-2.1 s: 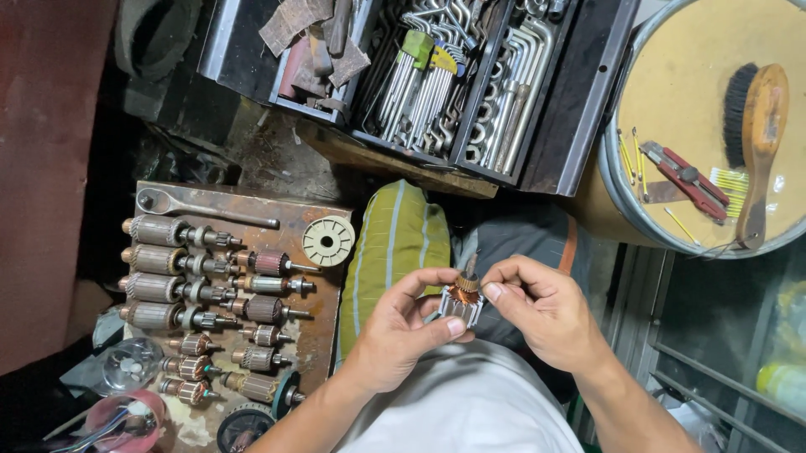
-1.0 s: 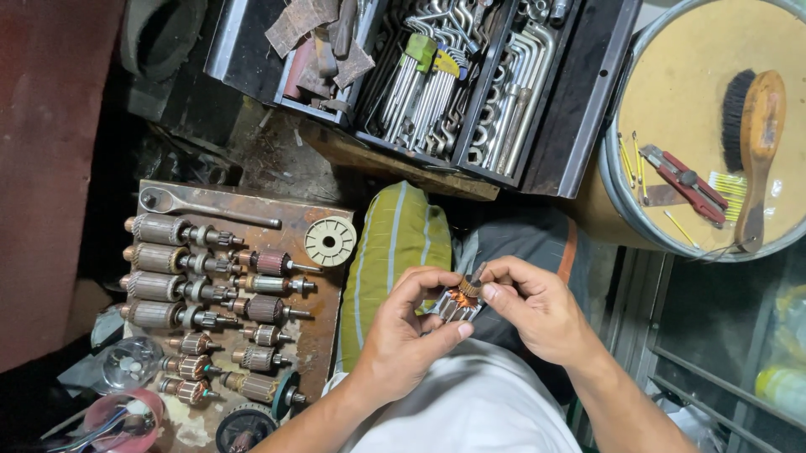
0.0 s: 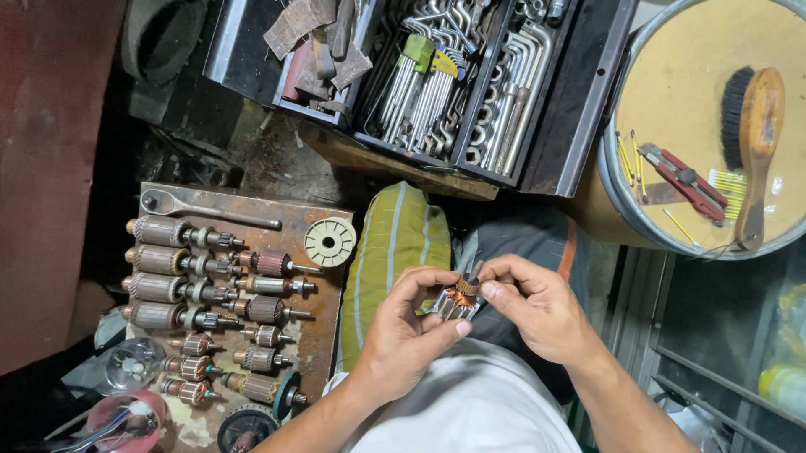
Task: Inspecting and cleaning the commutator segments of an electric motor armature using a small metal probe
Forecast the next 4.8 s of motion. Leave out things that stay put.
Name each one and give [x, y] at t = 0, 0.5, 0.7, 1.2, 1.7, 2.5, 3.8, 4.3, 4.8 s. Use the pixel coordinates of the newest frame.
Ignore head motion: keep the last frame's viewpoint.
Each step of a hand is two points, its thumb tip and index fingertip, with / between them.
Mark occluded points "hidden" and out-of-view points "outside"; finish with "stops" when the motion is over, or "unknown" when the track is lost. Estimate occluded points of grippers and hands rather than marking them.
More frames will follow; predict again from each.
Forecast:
small copper-wound motor armature: [460, 301] [460, 301] [460, 301] [458, 300] [459, 300] [457, 298] [449, 270] stops
left hand: [463, 330]/[456, 282] [464, 330]/[458, 283] [463, 329]/[458, 282] [463, 329]/[457, 282] [462, 328]/[457, 282] [448, 308]/[450, 276] [425, 266]/[445, 249] stops
right hand: [489, 291]/[479, 285] [490, 290]/[480, 287] [488, 292]/[478, 287] [487, 293]/[479, 286] [489, 293]/[479, 285] [482, 298]/[476, 296] [458, 302]/[472, 288] [460, 304]/[470, 293] [470, 299]/[469, 284]

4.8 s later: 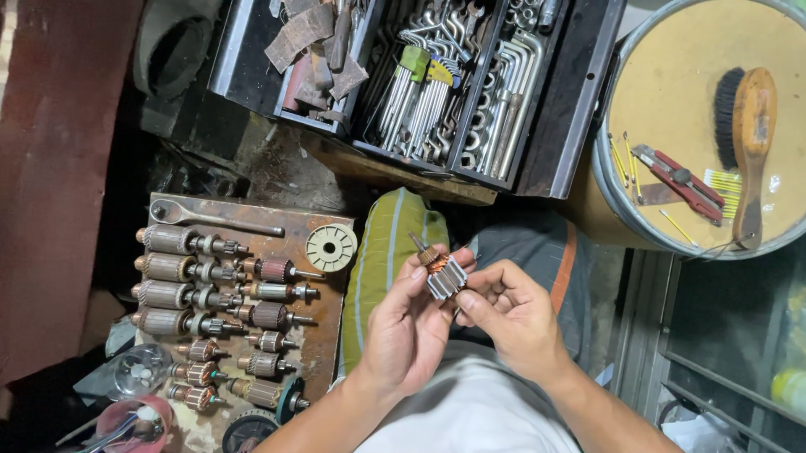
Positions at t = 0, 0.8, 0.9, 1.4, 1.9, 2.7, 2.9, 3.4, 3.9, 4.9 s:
small copper-wound motor armature: [445, 276] [447, 278] [448, 278] [456, 286] [461, 294] [463, 297] [465, 298] [466, 304] [464, 300] [468, 307]
left hand: [417, 272]/[440, 250] [426, 278]/[447, 250] [422, 279]/[448, 245] [455, 309]/[454, 261] [466, 324]/[459, 268] [461, 323]/[458, 272] [461, 325]/[460, 272] [462, 330]/[466, 281] [448, 320]/[461, 273] [448, 326]/[469, 281]
right hand: [469, 303]/[467, 287] [468, 306]/[470, 289] [471, 303]/[472, 285] [496, 283]/[499, 245] [494, 298]/[480, 272] [490, 286]/[481, 279] [491, 285]/[484, 277] [490, 292]/[483, 288] stops

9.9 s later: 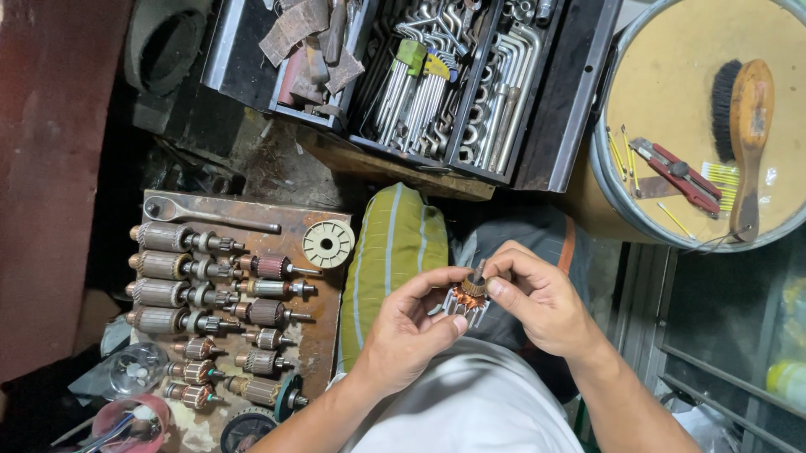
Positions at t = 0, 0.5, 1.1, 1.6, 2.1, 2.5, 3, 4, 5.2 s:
left hand: [461, 329]/[467, 276] [459, 327]/[465, 275] [460, 328]/[467, 276] [454, 325]/[465, 274] [458, 328]/[468, 276] [464, 331]/[472, 280] [467, 331]/[472, 283] [468, 333]/[472, 287] [437, 302]/[469, 273]

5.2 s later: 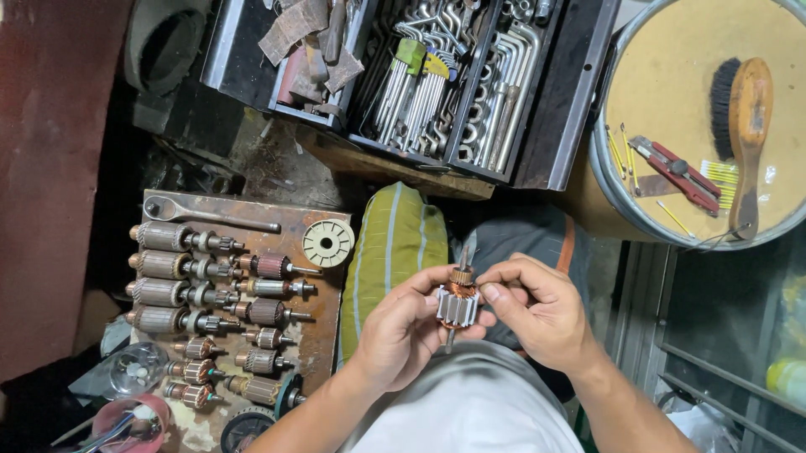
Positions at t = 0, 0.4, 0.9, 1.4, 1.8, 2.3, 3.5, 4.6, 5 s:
small copper-wound motor armature: [458, 301] [458, 302] [460, 302] [445, 285] [392, 273] [368, 266] [385, 271] [396, 274] [398, 278]
left hand: [434, 301]/[465, 272] [435, 301]/[472, 274] [440, 311]/[463, 269] [435, 309]/[437, 258] [389, 303]/[373, 249] [366, 292]/[349, 243] [384, 296]/[369, 246] [388, 300]/[381, 247] [398, 303]/[394, 250]
right hand: [491, 293]/[483, 287] [488, 302]/[483, 293] [492, 292]/[485, 284] [466, 263]/[458, 262] [410, 250]/[403, 244] [383, 237]/[376, 236] [403, 242]/[397, 243] [419, 251]/[413, 250] [429, 269]/[422, 268]

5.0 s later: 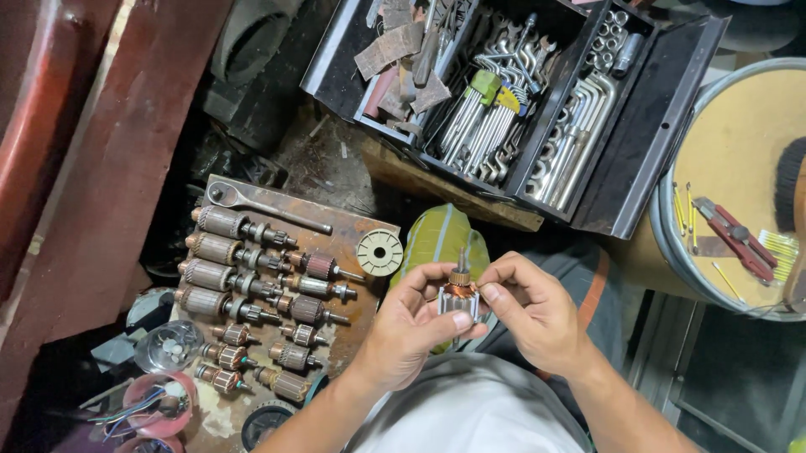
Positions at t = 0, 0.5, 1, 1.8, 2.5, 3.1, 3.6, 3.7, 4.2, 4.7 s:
small copper-wound motor armature: [458, 297] [486, 318] [522, 333] [530, 336] [530, 335] [529, 336] [529, 338] [529, 340] stops
left hand: [460, 322]/[457, 269] [481, 319]/[498, 295] [517, 342]/[530, 311] [534, 349]/[530, 309] [541, 359]/[532, 311] [544, 369]/[536, 310] [551, 370]/[540, 317] stops
right hand: [490, 294]/[482, 291] [517, 313]/[509, 305] [555, 339]/[541, 323] [568, 340]/[552, 330] [558, 334]/[548, 331] [556, 334]/[548, 332] [555, 332]/[548, 330] [555, 331]/[546, 325] [553, 327]/[541, 324] [552, 327]/[539, 323]

